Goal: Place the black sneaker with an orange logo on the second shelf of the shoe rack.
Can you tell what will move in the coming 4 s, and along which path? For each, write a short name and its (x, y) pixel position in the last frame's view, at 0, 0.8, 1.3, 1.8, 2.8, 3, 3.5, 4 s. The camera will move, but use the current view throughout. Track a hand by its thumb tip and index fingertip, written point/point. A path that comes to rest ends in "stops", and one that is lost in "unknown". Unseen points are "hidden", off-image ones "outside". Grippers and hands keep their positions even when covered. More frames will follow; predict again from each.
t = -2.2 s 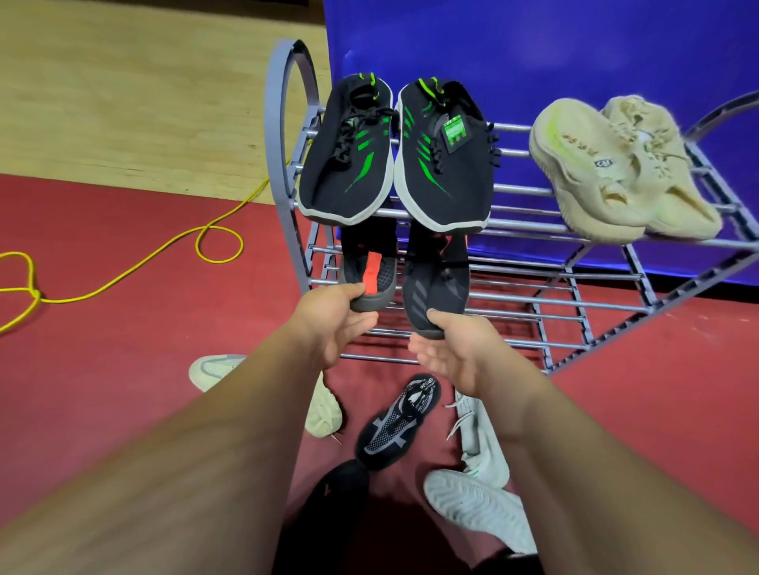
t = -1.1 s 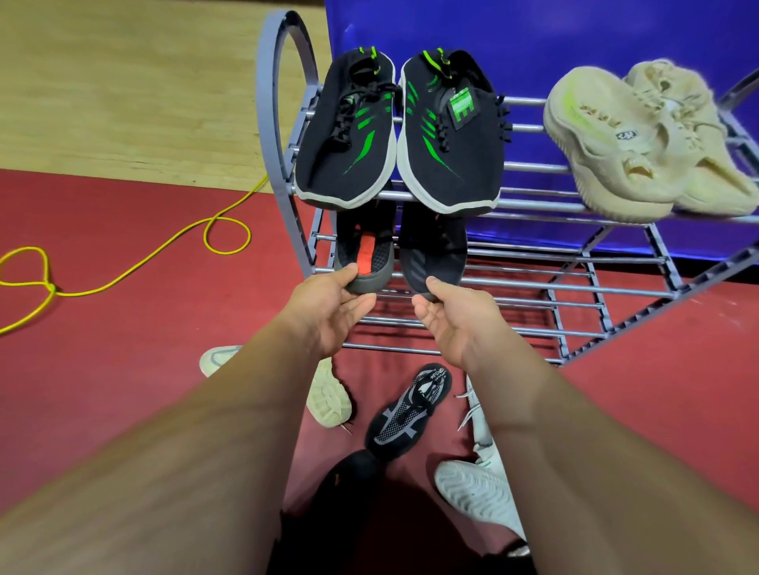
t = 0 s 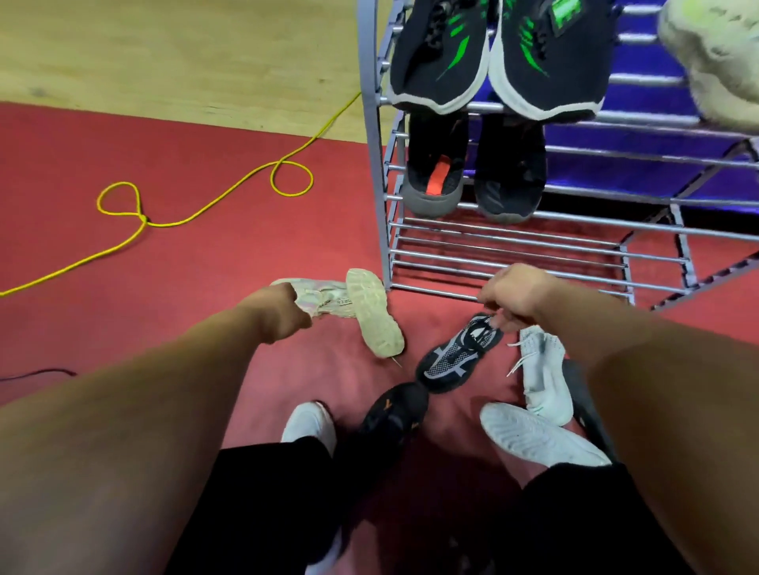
black sneaker with orange logo: (385, 429) (385, 429) (385, 429) (420, 461) (487, 401) (487, 392) (490, 388) (557, 411)
black and white mesh sneaker: (585, 403) (585, 403) (585, 403) (585, 403) (599, 410) (605, 418) (617, 368) (577, 363)
left hand: (312, 318)/(297, 305) (368, 418)/(360, 419) (411, 430)/(401, 438) (412, 445)/(409, 444) (469, 379)/(469, 380) (468, 371)/(465, 371) (473, 361)/(471, 363) (539, 347)/(545, 358)
right hand: (485, 302)/(488, 309) (400, 409)/(396, 421) (435, 393)/(430, 398) (513, 504)/(513, 513) (633, 430)/(654, 447) (611, 447)/(617, 455) (610, 388)/(616, 360) (600, 454)/(595, 463)

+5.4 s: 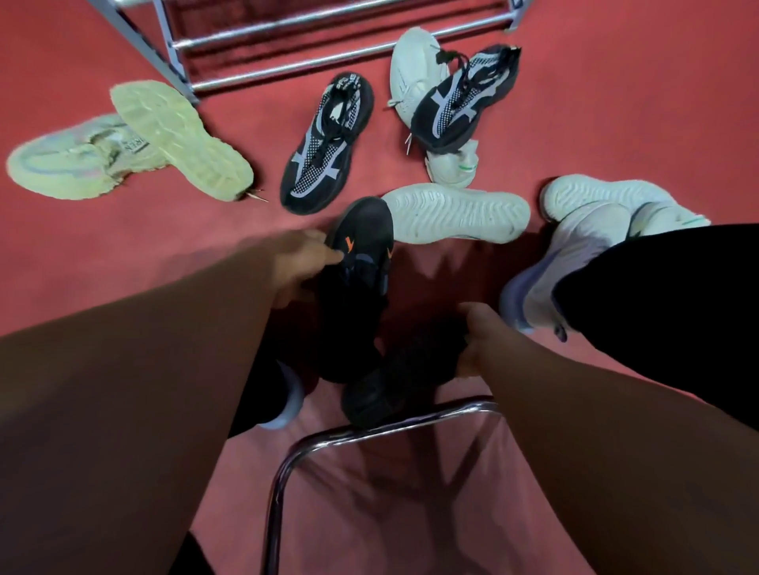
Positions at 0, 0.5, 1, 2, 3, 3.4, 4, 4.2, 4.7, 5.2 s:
black sneaker with orange logo: (355, 285) (330, 280) (302, 297) (265, 292) (256, 234) (248, 183) hidden outside outside outside
black sneaker with orange logo: (406, 371) (381, 338) (364, 333) (326, 242) (314, 222) (462, 110) hidden hidden outside outside
left hand: (342, 256)/(345, 258) (315, 247)/(312, 253) (284, 269)/(287, 266) (228, 247)/(239, 269) (197, 197)/(219, 211) (148, 94)/(227, 119) unknown
right hand: (449, 307)/(431, 321) (411, 296)/(402, 303) (363, 307)/(367, 304) (392, 285)/(386, 286) (334, 205)/(325, 201) (532, 82)/(501, 110) outside outside outside outside

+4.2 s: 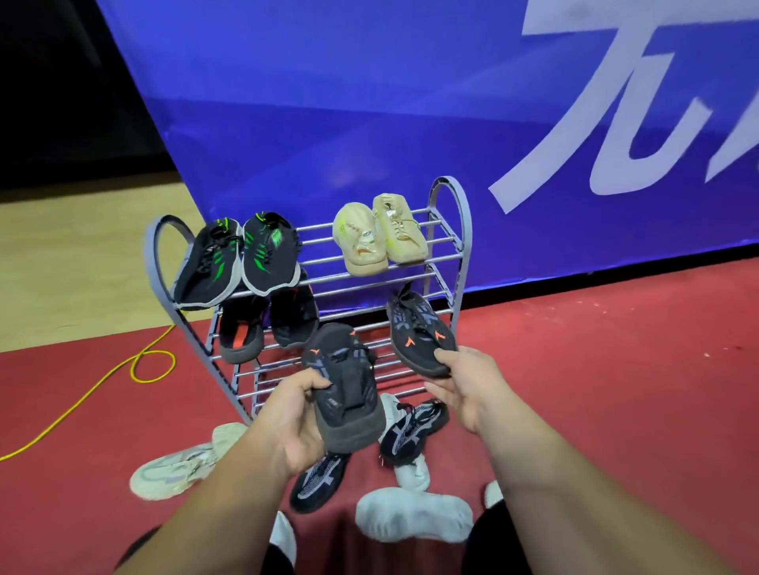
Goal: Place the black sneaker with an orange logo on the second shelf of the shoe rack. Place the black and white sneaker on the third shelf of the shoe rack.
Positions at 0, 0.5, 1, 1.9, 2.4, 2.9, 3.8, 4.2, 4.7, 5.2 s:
black sneaker with orange logo: (344, 385) (356, 329) (358, 325) (374, 302) (377, 302) stops
black sneaker with orange logo: (420, 333) (403, 296) (415, 293) (422, 292) stops
black and white mesh sneaker: (319, 480) (319, 480) (319, 480) (319, 480) (319, 480) (319, 480) (319, 480) (319, 480) (337, 444) (337, 447)
left hand: (337, 386)/(353, 377) (357, 343)/(365, 326) (360, 328)/(361, 311) (369, 319)/(352, 317) (378, 323)/(368, 312) (381, 316)/(368, 309) (213, 417)/(206, 396) (270, 443)/(266, 436) (325, 448)/(329, 449) (321, 451)/(327, 454)
right hand: (435, 356)/(434, 350) (415, 310)/(414, 302) (426, 320)/(424, 321) (396, 331)/(393, 336) (444, 315)/(447, 312) (442, 320)/(443, 308) (391, 393)/(393, 404) (391, 394)/(394, 401) (382, 439)/(378, 443) (396, 426)/(389, 439)

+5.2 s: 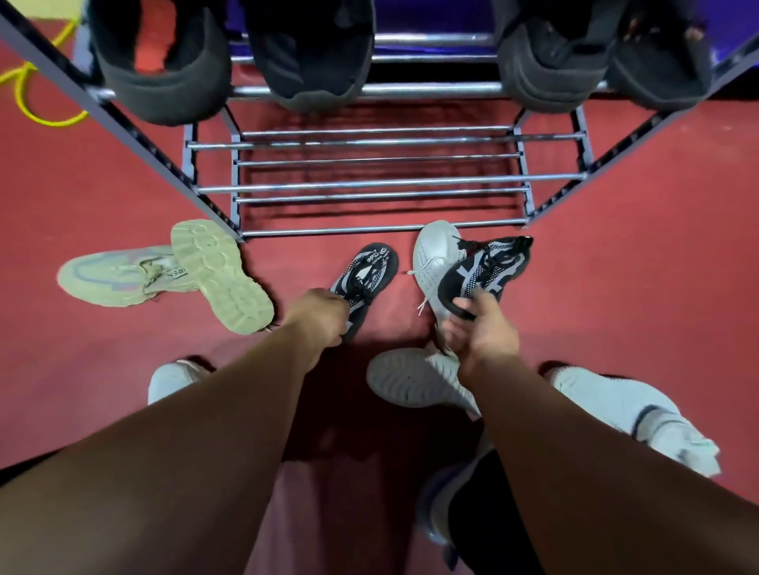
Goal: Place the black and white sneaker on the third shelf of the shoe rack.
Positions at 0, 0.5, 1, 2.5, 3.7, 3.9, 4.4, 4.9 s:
black and white mesh sneaker: (361, 288) (363, 290) (366, 287) (362, 306) (196, 206) (197, 189) (245, 173) (244, 176)
black and white mesh sneaker: (484, 275) (463, 298) (422, 367) (412, 344) (372, 188) (347, 171) (353, 175) (353, 172)
left hand: (342, 305)/(350, 308) (339, 289)/(343, 308) (351, 300)/(347, 312) (347, 360)/(343, 363) (127, 252)/(120, 291) (157, 224)/(157, 255) (245, 195)/(248, 196) (253, 222)/(265, 214)
right hand: (468, 291)/(450, 304) (480, 327)/(489, 342) (462, 362)/(473, 371) (365, 388)/(364, 390) (377, 205)/(369, 215) (342, 182)/(333, 184) (352, 190)/(356, 204) (356, 190)/(371, 185)

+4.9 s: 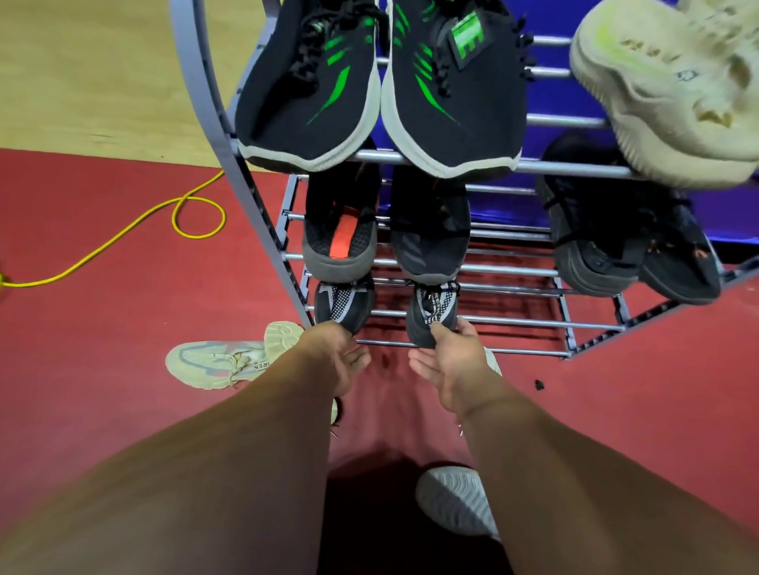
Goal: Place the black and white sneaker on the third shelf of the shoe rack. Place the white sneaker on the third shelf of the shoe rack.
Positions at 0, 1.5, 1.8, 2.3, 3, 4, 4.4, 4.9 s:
black and white mesh sneaker: (344, 301) (351, 287) (351, 287) (351, 287) (351, 287) hidden hidden hidden
black and white mesh sneaker: (433, 311) (405, 289) stops
white sneaker with ribbed sole: (458, 502) (458, 502) (458, 502) (458, 502) (458, 502) (458, 502) (478, 508) (503, 504)
left hand: (351, 341)/(357, 333) (493, 373)/(440, 318) (634, 494)/(538, 386) outside outside/(664, 515) (572, 503)/(558, 496) (505, 499)/(487, 490) (579, 536)/(547, 498)
right hand: (433, 324)/(443, 319) (682, 445)/(676, 406) outside outside outside (649, 563)/outside (564, 533)/(557, 533) (579, 499)/(570, 507)

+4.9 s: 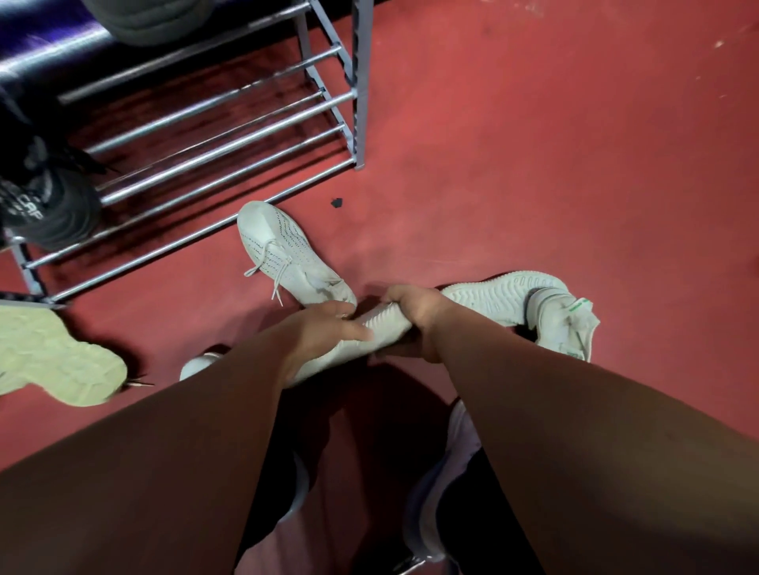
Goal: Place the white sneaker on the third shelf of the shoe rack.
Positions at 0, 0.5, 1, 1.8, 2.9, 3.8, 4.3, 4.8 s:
white sneaker with ribbed sole: (353, 339) (403, 298) (396, 288) (402, 296) (388, 296) (389, 304) (357, 286) (337, 288)
white sneaker with ribbed sole: (500, 296) (500, 296) (500, 296) (500, 296) (492, 277) (456, 263) (445, 259) (446, 261)
white knit sneaker with green trim: (566, 328) (562, 347) (558, 366) (512, 354) (479, 359) stops
left hand: (380, 340)/(364, 317) (353, 322)/(352, 299) (402, 318)/(380, 293) (404, 327)/(390, 306) (391, 326)/(379, 301) (388, 335)/(376, 316) (356, 315)/(355, 293) (336, 316)/(336, 295)
right hand: (379, 304)/(374, 317) (445, 240)/(444, 273) (562, 285)/(558, 292) (501, 288)/(491, 311) (463, 273)/(458, 285) (445, 291)/(464, 296) (429, 295)/(441, 310) (429, 298)/(438, 310)

